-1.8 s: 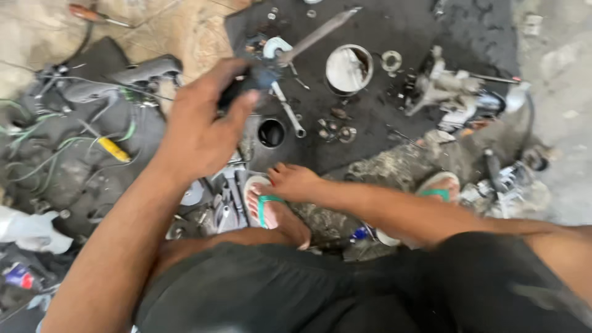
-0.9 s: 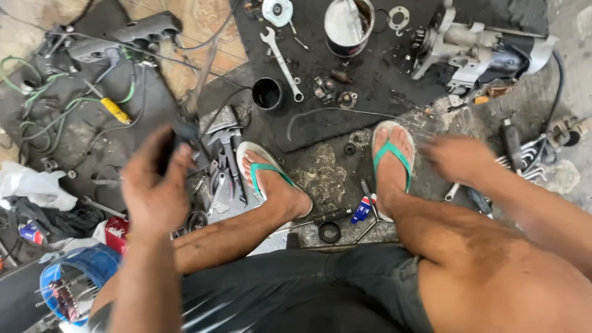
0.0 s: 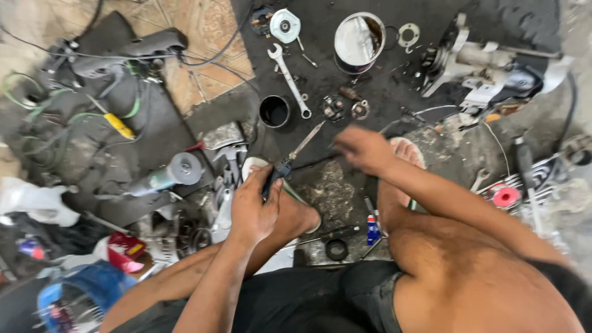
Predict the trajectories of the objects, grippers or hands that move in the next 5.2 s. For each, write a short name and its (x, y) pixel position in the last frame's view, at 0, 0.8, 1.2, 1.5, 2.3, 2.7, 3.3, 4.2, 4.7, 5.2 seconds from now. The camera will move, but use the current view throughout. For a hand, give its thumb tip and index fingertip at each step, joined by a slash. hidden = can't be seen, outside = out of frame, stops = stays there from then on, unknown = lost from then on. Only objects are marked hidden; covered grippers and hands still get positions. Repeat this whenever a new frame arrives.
soldering iron: (289, 161) (313, 150) stops
left hand: (280, 181)/(275, 166) (306, 164)/(302, 156) (306, 166)/(301, 155) (306, 163)/(302, 154) (305, 164)/(301, 157) (308, 162)/(305, 148) (308, 167)/(301, 153) stops
right hand: (340, 153)/(334, 140) (351, 125)/(355, 121) (350, 124)/(354, 120) (349, 123)/(352, 120) (344, 123)/(348, 119) (346, 128)/(349, 123) (359, 176)/(362, 173) (363, 163)/(364, 157) (355, 130)/(358, 126) (356, 128)/(358, 125)

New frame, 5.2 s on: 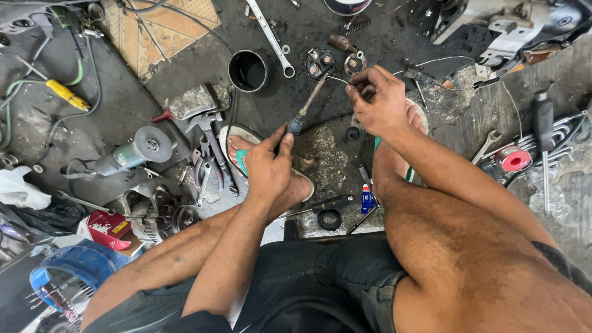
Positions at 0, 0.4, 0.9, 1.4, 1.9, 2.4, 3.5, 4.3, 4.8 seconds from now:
right hand: (350, 87)/(352, 83) (350, 83)/(351, 81) (348, 87)/(352, 84) (348, 89)/(351, 86) (350, 85)/(352, 83) (347, 83)/(350, 82) (354, 128)/(366, 113) (356, 126)/(367, 111) (356, 123)/(366, 108)

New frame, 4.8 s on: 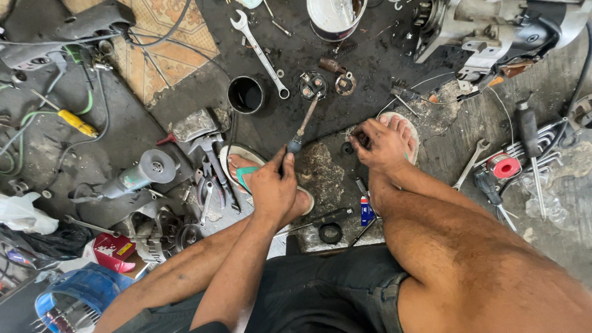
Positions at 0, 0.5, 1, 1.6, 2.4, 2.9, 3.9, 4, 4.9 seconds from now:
soldering iron: (298, 139) (301, 139) (296, 138) (290, 133) (293, 136) (294, 136) (293, 138) (291, 139) (284, 132)
left hand: (289, 158)/(289, 147) (294, 157)/(292, 149) (290, 156)/(287, 144) (288, 152)/(278, 136) (289, 154)/(283, 143) (289, 155)/(281, 141) (289, 158)/(279, 142) (286, 159)/(277, 144) (279, 150)/(272, 134)
right hand: (350, 138)/(359, 123) (350, 137)/(359, 122) (349, 136)/(357, 121) (348, 134)/(356, 119) (347, 131)/(355, 116) (345, 129)/(354, 114) (316, 106)/(311, 66) (317, 107)/(317, 68) (373, 140)/(374, 137)

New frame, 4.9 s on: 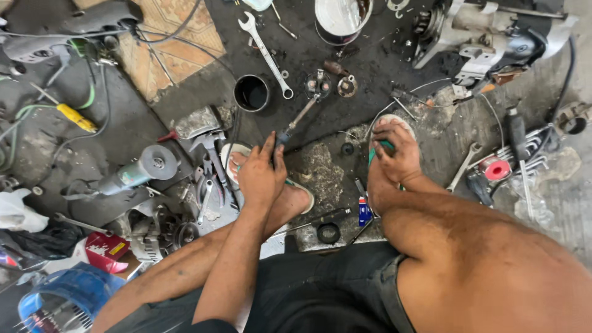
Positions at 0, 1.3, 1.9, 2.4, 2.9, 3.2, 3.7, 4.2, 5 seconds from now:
soldering iron: (288, 131) (285, 131) (286, 131) (285, 132) (274, 134) (260, 137) (236, 131) (229, 130) (250, 134)
cylindrical starter solenoid: (315, 85) (315, 85) (315, 85) (321, 86) (322, 85) (341, 82) (323, 62) (292, 116) (318, 104)
left hand: (282, 148)/(276, 133) (279, 148)/(271, 130) (281, 150)/(273, 132) (277, 151)/(269, 133) (266, 152)/(258, 134) (246, 159)/(242, 136) (230, 154)/(224, 142) (223, 150)/(216, 139) (242, 154)/(238, 139)
right hand: (373, 142)/(374, 139) (376, 138)/(377, 140) (373, 139)/(376, 137) (320, 109)/(319, 69) (315, 101)/(320, 69) (343, 108)/(362, 42) (313, 82)/(317, 43) (285, 115)/(289, 109) (332, 120)/(327, 88)

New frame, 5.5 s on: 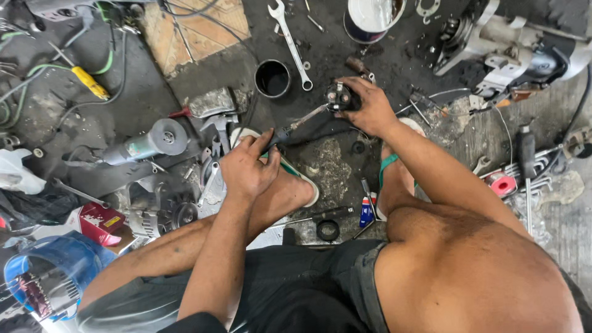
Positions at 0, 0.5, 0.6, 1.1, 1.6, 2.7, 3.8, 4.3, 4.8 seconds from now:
soldering iron: (288, 130) (298, 133) (296, 133) (302, 129) (309, 120) (298, 131) stops
solder wire: (444, 92) (447, 93) (451, 90) (464, 95) (458, 93) (443, 95) stops
left hand: (275, 149)/(274, 132) (286, 151)/(284, 134) (284, 151)/(282, 134) (300, 154)/(289, 127) (310, 138)/(289, 140) (284, 142)/(285, 136) stops
right hand: (336, 116)/(339, 81) (364, 137)/(372, 130) (364, 139)/(372, 134) (351, 116)/(357, 114) (344, 114)/(350, 114) (346, 110)/(353, 111) (360, 149)/(365, 134) (371, 143)/(374, 140) (372, 144)/(373, 141)

